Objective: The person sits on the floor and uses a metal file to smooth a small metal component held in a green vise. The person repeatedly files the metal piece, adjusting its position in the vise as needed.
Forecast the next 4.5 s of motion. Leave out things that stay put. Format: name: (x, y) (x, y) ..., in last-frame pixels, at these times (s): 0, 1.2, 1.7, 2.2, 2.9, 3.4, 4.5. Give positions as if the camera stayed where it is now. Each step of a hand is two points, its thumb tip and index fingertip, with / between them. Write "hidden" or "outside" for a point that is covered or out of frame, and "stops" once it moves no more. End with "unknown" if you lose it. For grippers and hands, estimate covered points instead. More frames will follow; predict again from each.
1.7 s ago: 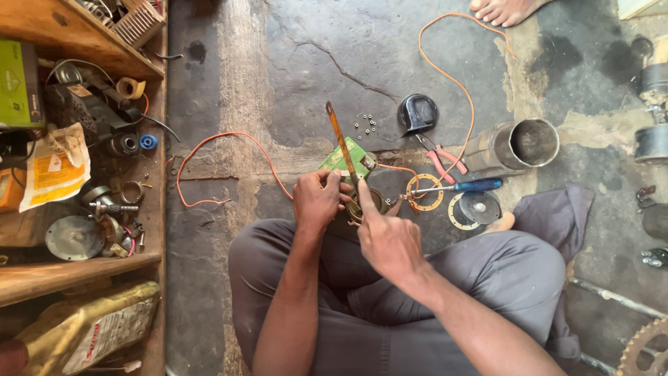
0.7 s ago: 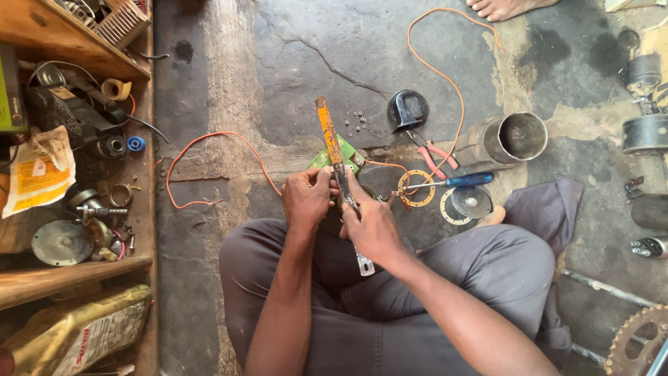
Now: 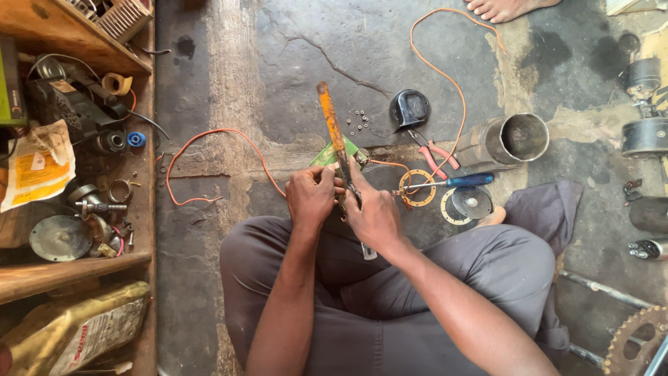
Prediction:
right hand: (348, 193)/(354, 154) (347, 202)/(357, 161) (346, 208)/(355, 166) (347, 210)/(354, 167) (350, 210)/(356, 166) (348, 212)/(357, 168) (348, 215)/(353, 169)

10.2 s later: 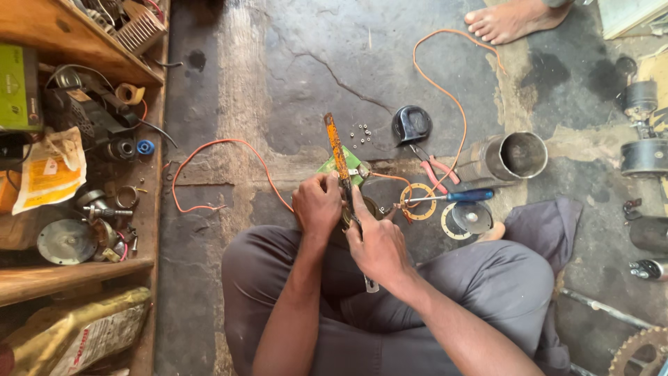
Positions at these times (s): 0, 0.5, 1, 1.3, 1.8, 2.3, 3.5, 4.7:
right hand: (352, 226)/(358, 182) (351, 228)/(357, 184) (353, 225)/(359, 181) (352, 227)/(356, 183) (354, 225)/(355, 181) (359, 231)/(355, 187) (356, 239)/(353, 192) (356, 233)/(356, 186)

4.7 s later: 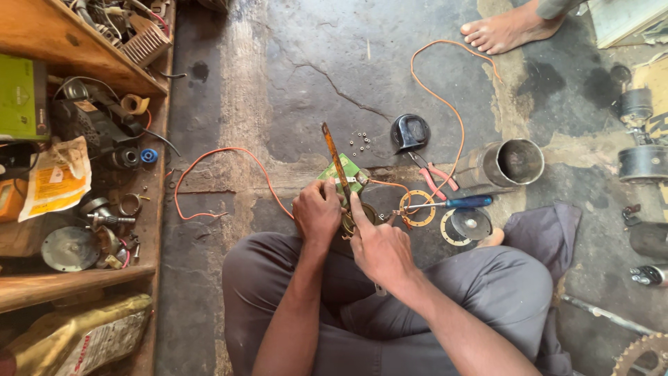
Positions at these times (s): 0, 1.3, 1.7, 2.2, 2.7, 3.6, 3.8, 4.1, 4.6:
orange flat metal file blade: (351, 206) (350, 212) (354, 206) (353, 212) (356, 207) (354, 197) (356, 195) (366, 193) (362, 198)
left hand: (331, 177)/(335, 190) (331, 178)/(335, 190) (330, 178)/(334, 192) (331, 177)/(335, 192) (331, 177)/(335, 192) (330, 178)/(335, 193) (331, 179)/(335, 196) (331, 191)/(333, 206) (337, 193)/(334, 186)
right hand: (358, 241)/(358, 195) (357, 242)/(356, 194) (358, 241)/(360, 195) (357, 241)/(358, 194) (359, 236)/(361, 192) (362, 225)/(357, 183) (368, 223)/(360, 184) (376, 221)/(374, 177) (371, 227)/(368, 183)

